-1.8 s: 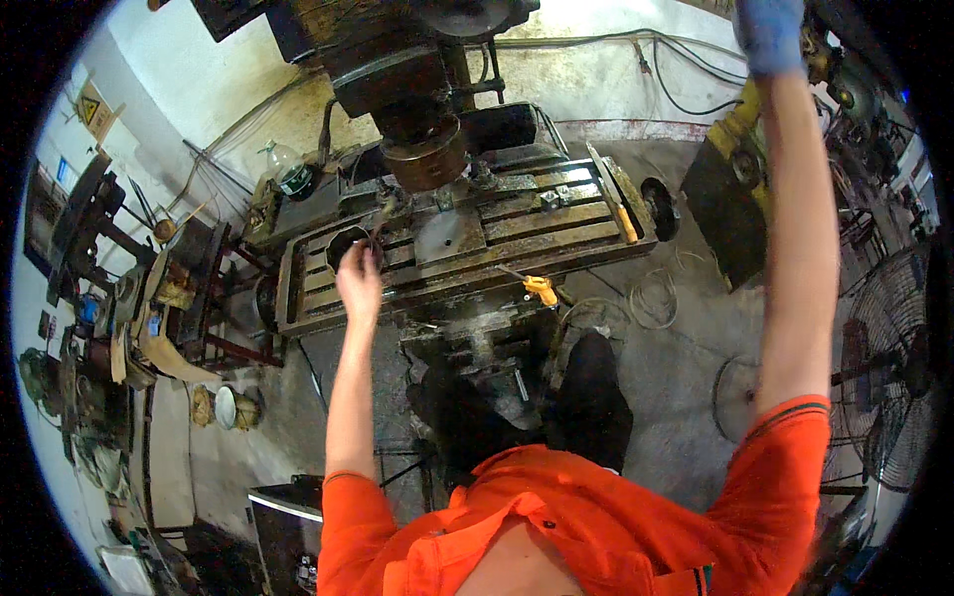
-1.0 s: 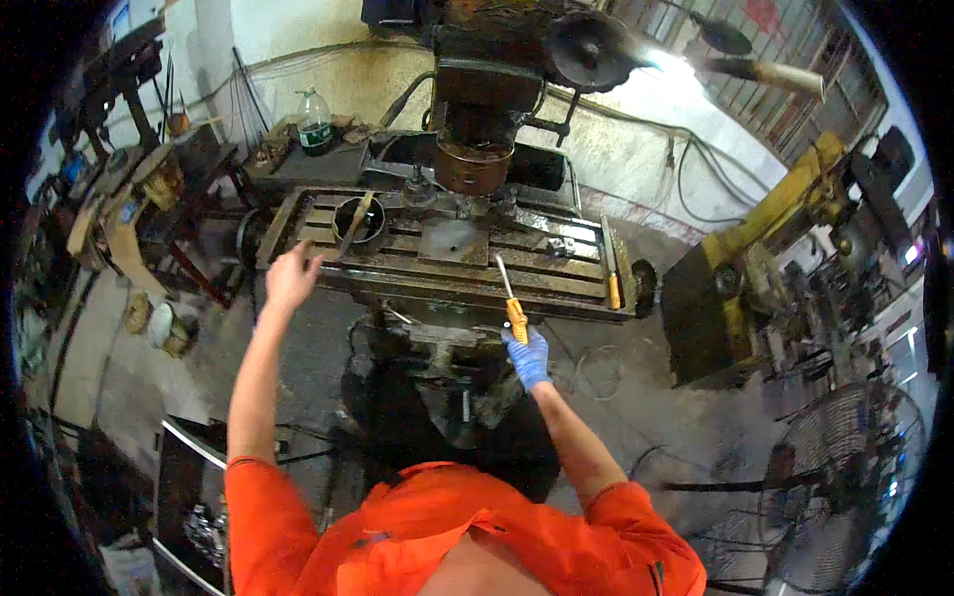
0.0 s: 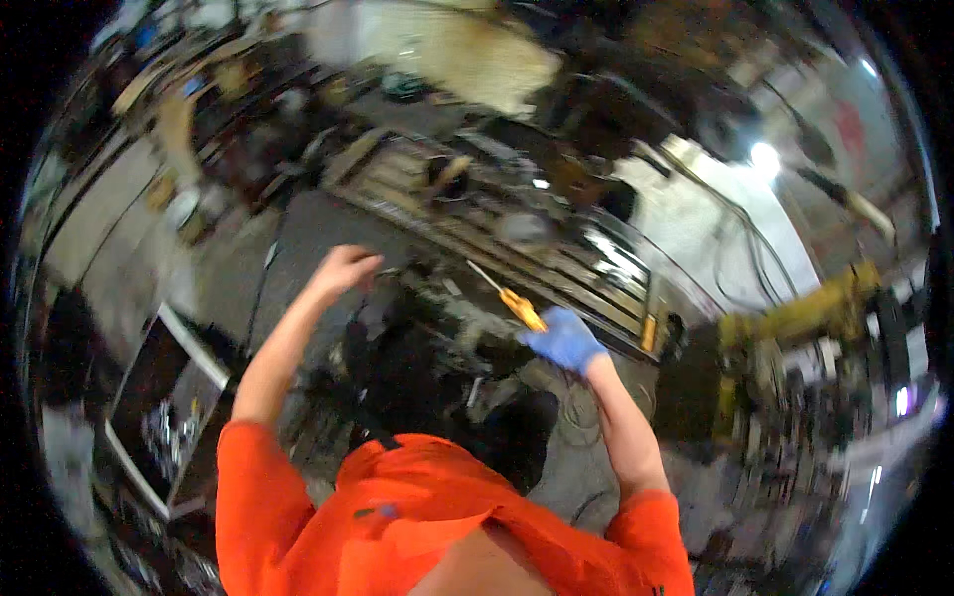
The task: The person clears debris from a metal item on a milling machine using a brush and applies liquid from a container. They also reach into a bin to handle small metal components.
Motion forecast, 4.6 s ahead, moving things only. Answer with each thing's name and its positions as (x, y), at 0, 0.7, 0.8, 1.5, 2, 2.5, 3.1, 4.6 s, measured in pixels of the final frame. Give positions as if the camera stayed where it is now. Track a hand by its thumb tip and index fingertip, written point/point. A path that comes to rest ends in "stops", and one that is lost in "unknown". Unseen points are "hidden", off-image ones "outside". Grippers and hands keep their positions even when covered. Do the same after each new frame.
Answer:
yellow air blow gun: (517, 305) (463, 357) (474, 359) (476, 361) (446, 348) (585, 308) (559, 329) (559, 329)
long machine feed lever: (850, 198) (850, 198) (850, 198) (850, 198) (850, 198) (850, 198) (850, 198) (780, 254)
small metal block: hidden hidden hidden (150, 378) (319, 257) (515, 221) (534, 213) (539, 209)
left hand: (379, 262)/(379, 262) (201, 345)/(195, 326) (163, 375)/(155, 358) (153, 382)/(146, 380) (308, 249)/(318, 246) (507, 230)/(515, 218) (529, 224)/(531, 213) (538, 214)/(525, 206)
right hand: (521, 334)/(542, 337) (465, 389)/(477, 378) (475, 390)/(487, 382) (474, 393)/(484, 381) (455, 379)/(475, 371) (573, 326)/(577, 319) (568, 351)/(575, 347) (811, 316)/(796, 300)

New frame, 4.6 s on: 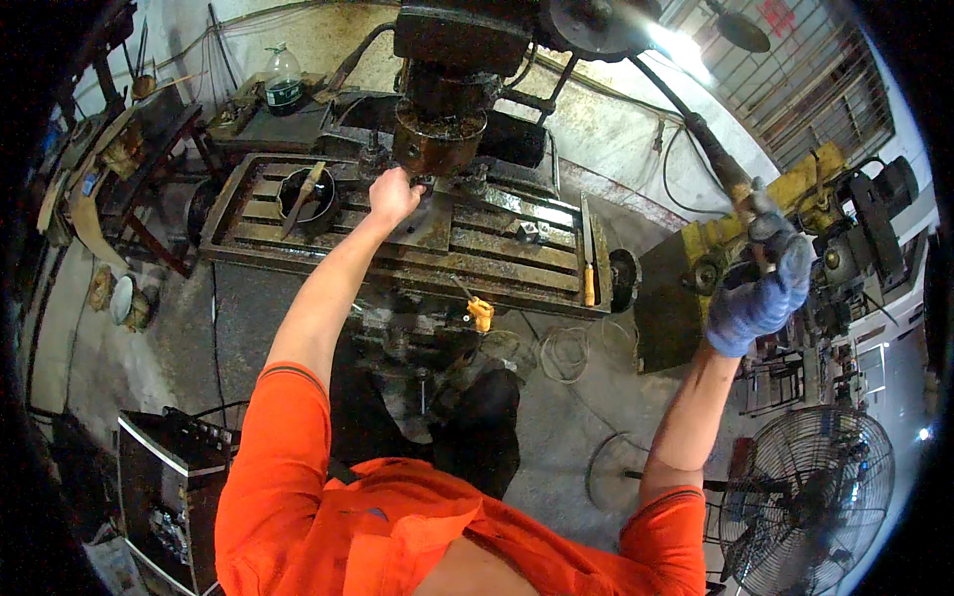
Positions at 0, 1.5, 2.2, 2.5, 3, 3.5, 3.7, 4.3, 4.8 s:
yellow air blow gun: (477, 310) (477, 310) (477, 310) (477, 310) (477, 310) (477, 310) (477, 310) (478, 305) (449, 253)
long machine feed lever: (726, 168) (693, 217) (724, 215) (720, 206) (758, 171) (803, 111) (816, 90) stops
small metal block: hidden hidden hidden hidden (141, 496) (138, 334) (192, 288) (289, 306) (290, 325)
left hand: (422, 190)/(406, 186) (118, 444)/(111, 438) (161, 510)/(158, 505) (161, 501)/(159, 499) (146, 494)/(142, 493) (149, 346)/(136, 325) (192, 302)/(192, 277) (274, 308)/(281, 297) (283, 319)/(289, 313)
right hand: (791, 248)/(764, 226) (695, 245)/(717, 243) (742, 241)/(747, 230) (745, 242)/(747, 228) (785, 207)/(794, 189) unknown

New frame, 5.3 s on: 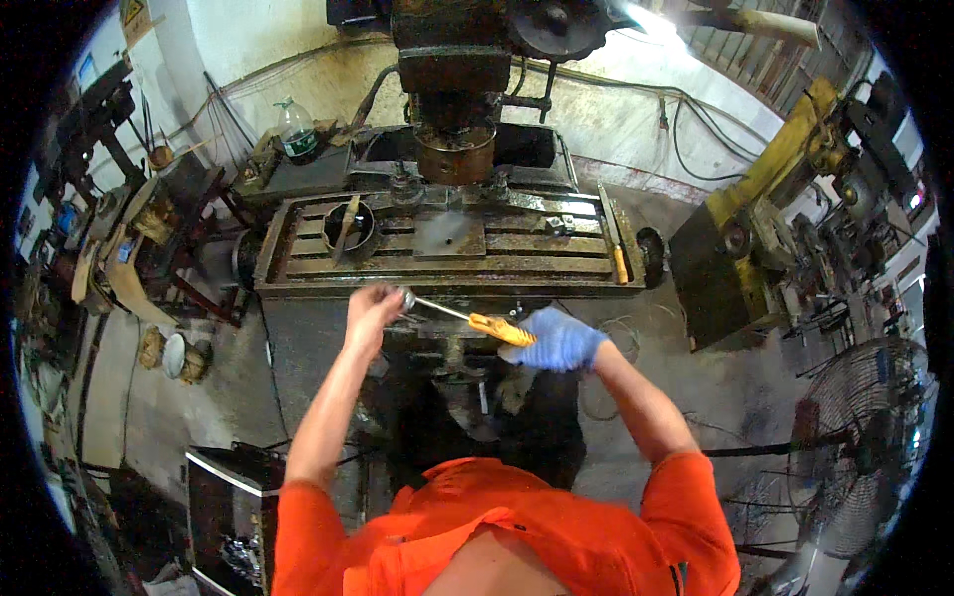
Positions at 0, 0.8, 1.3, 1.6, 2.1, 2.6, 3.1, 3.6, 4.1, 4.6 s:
yellow air blow gun: (492, 326) (521, 304) stops
wooden-handled brush: (346, 225) (346, 225) (346, 225) (346, 225) (346, 225) (346, 225) (341, 232) (316, 252) (402, 211) (434, 208)
long machine feed lever: (757, 22) (757, 22) (757, 22) (752, 14) (700, 130) (690, 133) (698, 129) (701, 132) (686, 127) (682, 136)
small metal block: (404, 299) (444, 211) (454, 197) (455, 195) (454, 199) hidden hidden hidden hidden hidden
left hand: (397, 294)/(397, 295) (443, 222)/(442, 212) (457, 210)/(447, 200) (456, 206)/(442, 203) (456, 206)/(443, 201) (352, 235)/(334, 209) (336, 244)/(337, 239) (301, 266)/(304, 257) (387, 218)/(392, 216) (421, 213)/(421, 211)
right hand: (505, 353)/(526, 347) (527, 313)/(538, 304) (635, 255)/(638, 242) (841, 50)/(820, 20) (792, 192)/(753, 181) (777, 200)/(744, 188) (773, 184)/(745, 171) (779, 190)/(746, 171) (771, 187)/(737, 177) (754, 206)/(725, 201)

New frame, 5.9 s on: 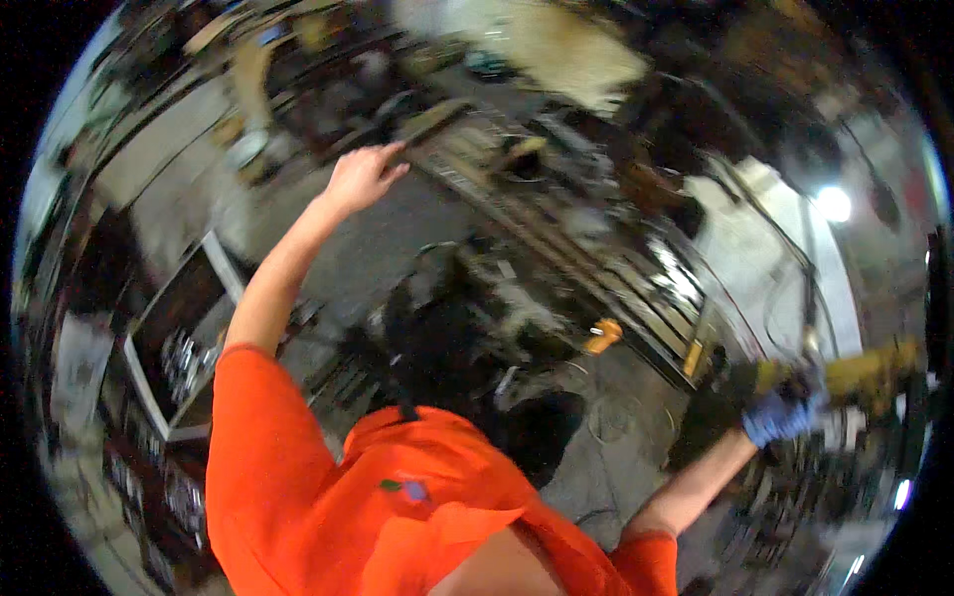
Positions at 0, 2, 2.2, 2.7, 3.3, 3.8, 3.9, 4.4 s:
yellow air blow gun: (604, 334) (629, 331) (632, 308) (608, 268) (656, 344) (599, 329) stops
long machine feed lever: (809, 328) (906, 277) stops
small metal block: hidden hidden hidden (214, 212) (594, 224) (599, 209) (606, 207) (609, 202)
left hand: (397, 169)/(393, 147) (189, 348)/(177, 338) (176, 311)/(177, 310) (209, 205)/(215, 195) (586, 240)/(576, 220) (589, 215)/(592, 207) (595, 215)/(598, 207) (599, 207)/(590, 190)
right hand: (813, 380)/(812, 360) (602, 334)/(619, 330) (615, 329)/(630, 334) (599, 292)/(609, 302) (633, 365)/(639, 376) (593, 336)/(603, 334) (602, 342)/(610, 340) (847, 328)/(853, 314)

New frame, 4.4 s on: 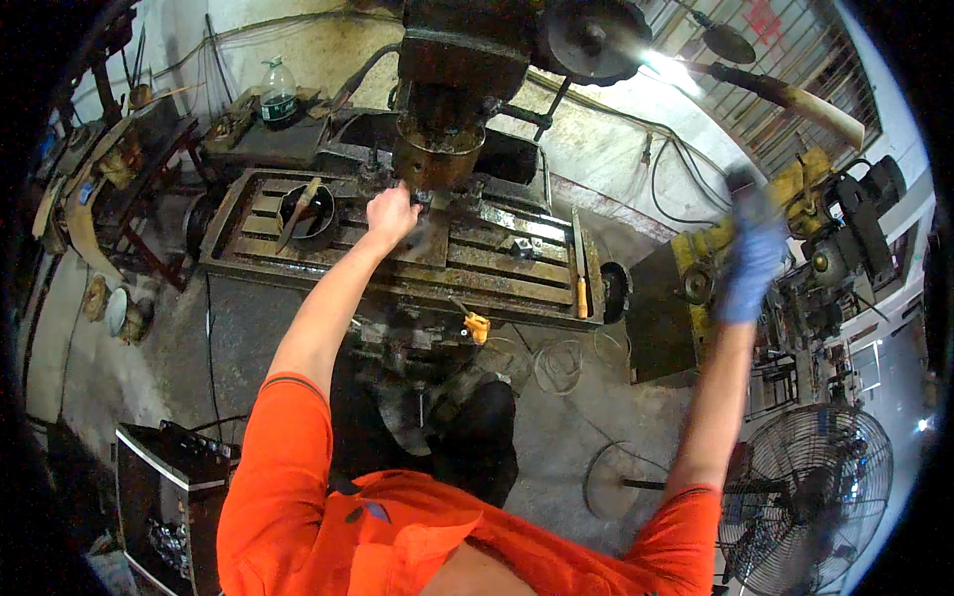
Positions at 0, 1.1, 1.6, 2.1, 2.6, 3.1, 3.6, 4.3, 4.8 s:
long machine feed lever: (797, 101) (715, 182) (704, 184) (699, 200) (693, 231) (679, 231) (683, 222) (712, 205) (781, 150)
small metal block: hidden hidden hidden hidden hidden hidden hidden (141, 527) (77, 393)
left hand: (415, 207)/(399, 195) (416, 207)/(403, 204) (416, 209)/(403, 205) (400, 223)/(395, 205) (145, 360)/(136, 338) (166, 541)/(153, 536) (180, 546)/(170, 533) (151, 513)/(147, 511) (71, 401)/(77, 385)
right hand: (742, 198)/(743, 178) (790, 254)/(755, 244) (765, 266)/(738, 257) (754, 276)/(721, 276) (690, 260)/(713, 242) (692, 245)/(708, 250) (710, 259)/(708, 242) (769, 265)/(741, 249) (816, 173)/(818, 159)

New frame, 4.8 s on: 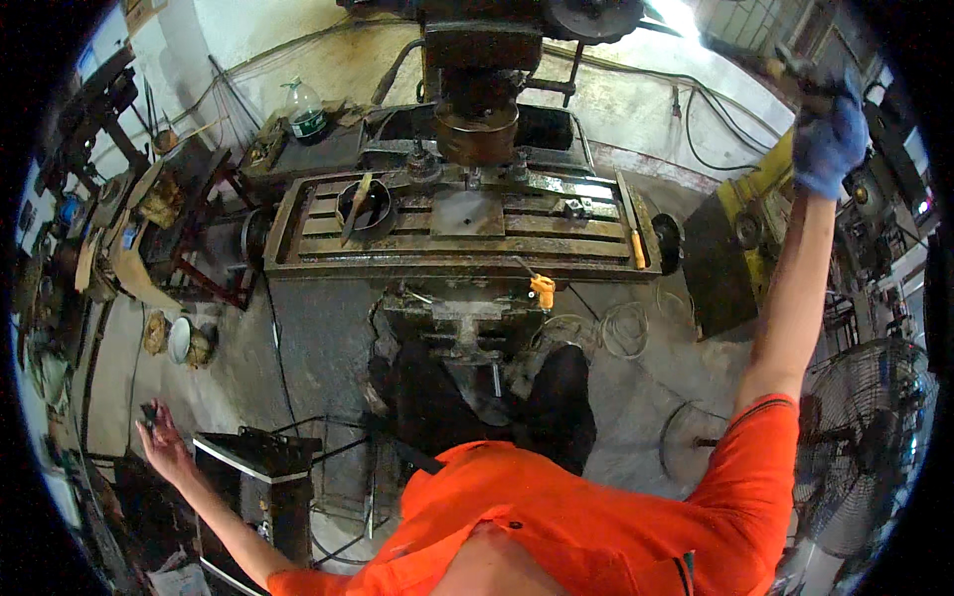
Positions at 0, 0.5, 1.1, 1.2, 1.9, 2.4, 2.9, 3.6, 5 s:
yellow air blow gun: (541, 289) (541, 289) (535, 255) (512, 244) (465, 335) (489, 335) (556, 263) (539, 287) (539, 287)
long machine feed lever: (775, 70) (792, 29) (792, 29) (792, 29) (792, 29) (792, 29) (792, 29) (792, 29) (713, 128)
small metal block: (149, 413) (202, 347) (216, 378) (219, 370) (338, 301) (407, 289) (447, 204) (468, 183) hidden
left hand: (143, 421)/(149, 406) (189, 353)/(193, 346) (202, 362)/(207, 365) (207, 362)/(211, 363) (325, 297)/(328, 287) (401, 284)/(410, 277) (452, 215)/(444, 208) (469, 196)/(466, 187) (364, 218)/(356, 191)
right hand: (820, 91)/(818, 77) (587, 288)/(587, 286) (533, 280)/(551, 262) (520, 270)/(539, 264) (483, 357)/(501, 336) (501, 357)/(513, 342) (559, 294)/(571, 293) (579, 303)/(585, 293) (793, 197)/(766, 210)

